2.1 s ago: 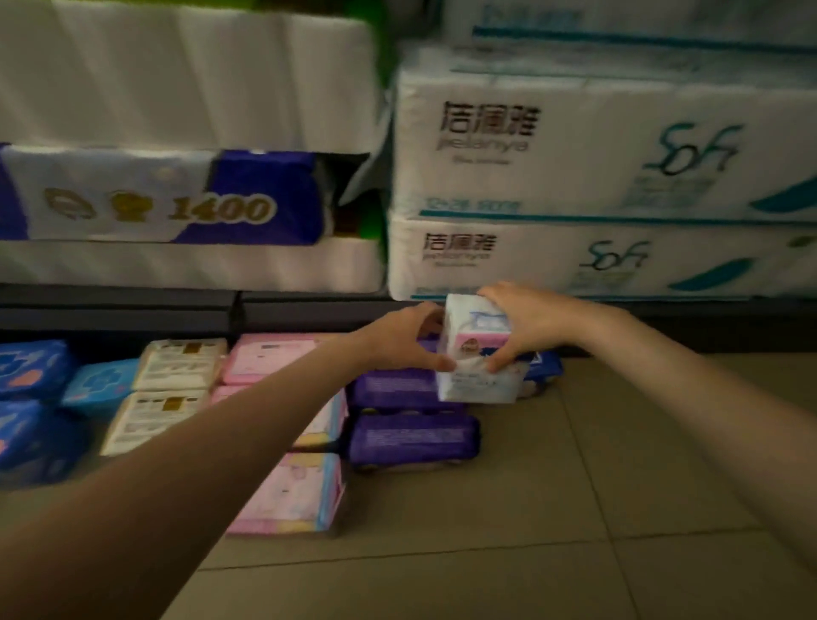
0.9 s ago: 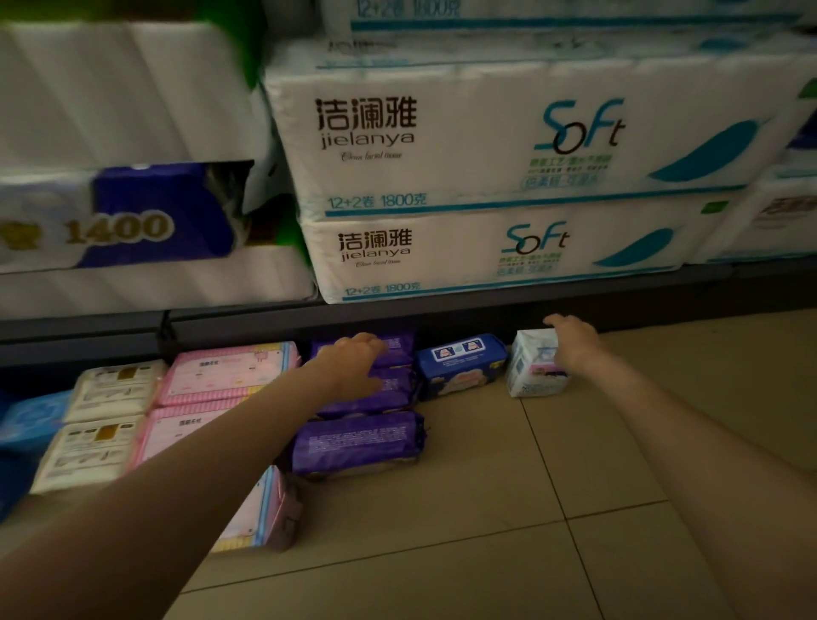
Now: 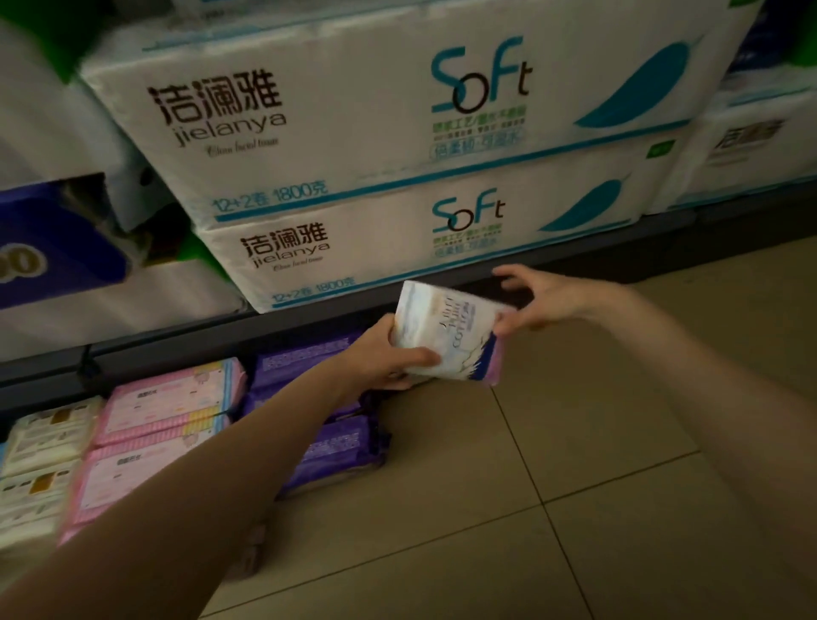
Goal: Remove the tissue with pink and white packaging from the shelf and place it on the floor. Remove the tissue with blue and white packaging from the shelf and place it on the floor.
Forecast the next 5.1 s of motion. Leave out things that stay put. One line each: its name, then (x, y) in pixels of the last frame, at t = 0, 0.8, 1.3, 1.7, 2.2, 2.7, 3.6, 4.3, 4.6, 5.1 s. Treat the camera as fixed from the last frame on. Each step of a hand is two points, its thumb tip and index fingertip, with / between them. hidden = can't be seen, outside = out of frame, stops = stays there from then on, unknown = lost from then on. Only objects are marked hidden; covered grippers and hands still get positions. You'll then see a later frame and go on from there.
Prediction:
white and pink cotton pack: (449, 334) (488, 326) (499, 316) stops
white and pink cotton pack: hidden hidden hidden hidden hidden hidden hidden outside (15, 474) (66, 458)
left hand: (440, 357)/(422, 325) (333, 369)/(331, 330) outside unknown
right hand: (495, 340)/(483, 280) (488, 340)/(508, 292) outside unknown

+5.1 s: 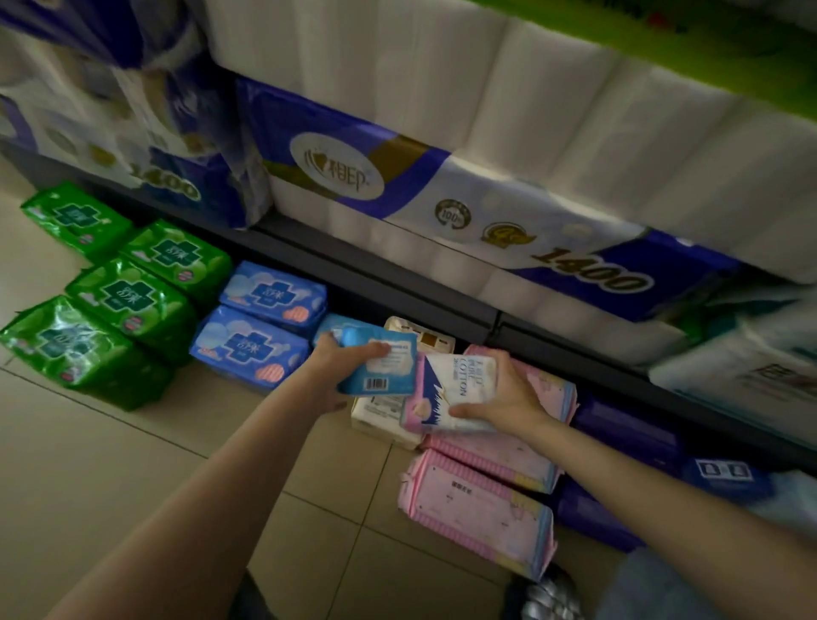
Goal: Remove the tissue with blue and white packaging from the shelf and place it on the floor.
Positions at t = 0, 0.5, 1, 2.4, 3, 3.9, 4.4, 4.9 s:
small light blue pack: (377, 360) (405, 377) (340, 359) (338, 377) stops
white and pink cotton pack: (451, 392) (486, 392) (463, 371) (454, 373) (669, 501) outside outside outside
left hand: (385, 349)/(354, 339) (416, 359)/(375, 367) (327, 368)/(314, 323) (357, 336)/(341, 338) (573, 449)/(568, 416) (717, 505)/(725, 474) outside unknown
right hand: (445, 414)/(478, 362) (492, 375)/(509, 361) (453, 377)/(457, 323) (444, 381)/(447, 322) (649, 505)/(654, 430) outside outside unknown

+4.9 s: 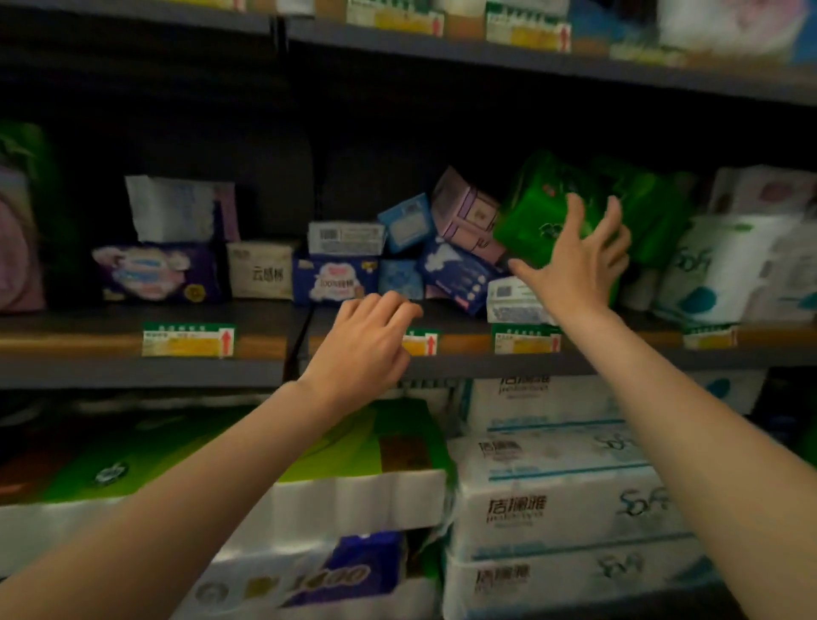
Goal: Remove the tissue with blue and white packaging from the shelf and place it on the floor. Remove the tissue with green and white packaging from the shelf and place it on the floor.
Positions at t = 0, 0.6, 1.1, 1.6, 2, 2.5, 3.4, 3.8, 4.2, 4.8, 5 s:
large green tissue pack: (549, 215) (480, 207) (387, 323) outside outside outside outside outside outside outside outside
white and pink cotton pack: (518, 300) (518, 300) (535, 289) (478, 511) outside outside outside outside hidden hidden hidden
left hand: (399, 343)/(409, 320) (433, 206)/(426, 233) (360, 338)/(388, 322) outside outside outside outside outside outside outside outside
right hand: (513, 258)/(572, 198) (463, 269)/(515, 226) (520, 298)/(568, 259) (491, 572)/(497, 476) outside outside outside outside outside outside outside

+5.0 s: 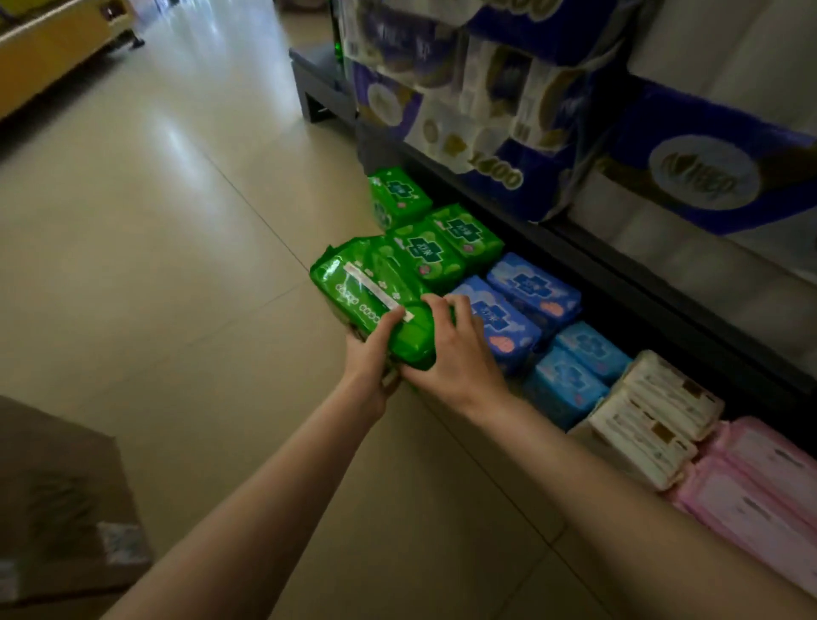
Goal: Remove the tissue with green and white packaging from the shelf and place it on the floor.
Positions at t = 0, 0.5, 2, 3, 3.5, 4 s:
large green tissue pack: (377, 300) (338, 319) (336, 233) (365, 214) (350, 200) (350, 200)
green tissue pack: (400, 198) (400, 198) (396, 193) (454, 182) (468, 191) (468, 191)
left hand: (403, 310)/(381, 312) (342, 320)/(318, 320) (336, 201)/(313, 202) (383, 195)/(374, 174) (442, 131)/(438, 108) outside
right hand: (396, 360)/(424, 289) (364, 365)/(366, 309) (400, 214)/(412, 194) (462, 212)/(468, 181) (524, 170)/(519, 138) outside

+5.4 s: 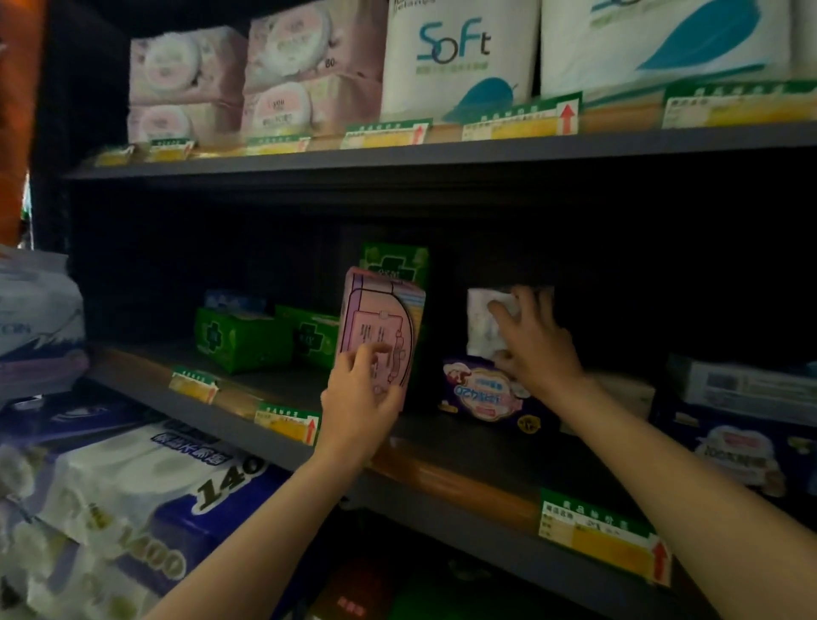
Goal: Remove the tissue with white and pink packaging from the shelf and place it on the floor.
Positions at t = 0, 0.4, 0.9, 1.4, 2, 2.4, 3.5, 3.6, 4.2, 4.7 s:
white and pink cotton pack: (498, 322) (275, 325) (171, 397) (93, 497) outside outside outside outside hidden hidden
pink handbag-print pack: (380, 330) (380, 330) (371, 347) (198, 433) outside outside hidden hidden hidden hidden
left hand: (401, 377)/(393, 339) (297, 329)/(277, 305) (172, 409)/(177, 380) (177, 498)/(67, 483) outside outside outside outside unknown
right hand: (496, 351)/(491, 298) (312, 340)/(305, 231) (359, 354)/(366, 257) (203, 482)/(298, 307) outside unknown

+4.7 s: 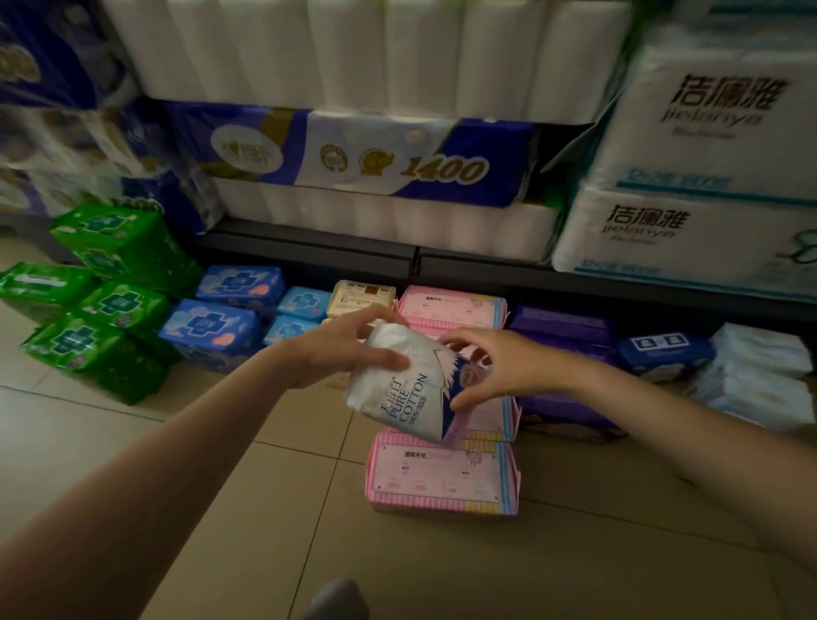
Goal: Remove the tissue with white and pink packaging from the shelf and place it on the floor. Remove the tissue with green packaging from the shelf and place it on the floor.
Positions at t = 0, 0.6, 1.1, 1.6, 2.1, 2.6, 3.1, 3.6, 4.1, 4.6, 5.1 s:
white and pink cotton pack: (414, 384) outside outside outside outside outside hidden hidden hidden hidden hidden
left hand: (405, 366)/(410, 331) (653, 373)/(646, 333) (746, 423)/(745, 357) (783, 462)/(762, 367) (750, 304)/(759, 283) outside outside outside outside outside unknown
right hand: (447, 401)/(430, 335) (788, 362)/outside outside outside outside outside outside outside unknown

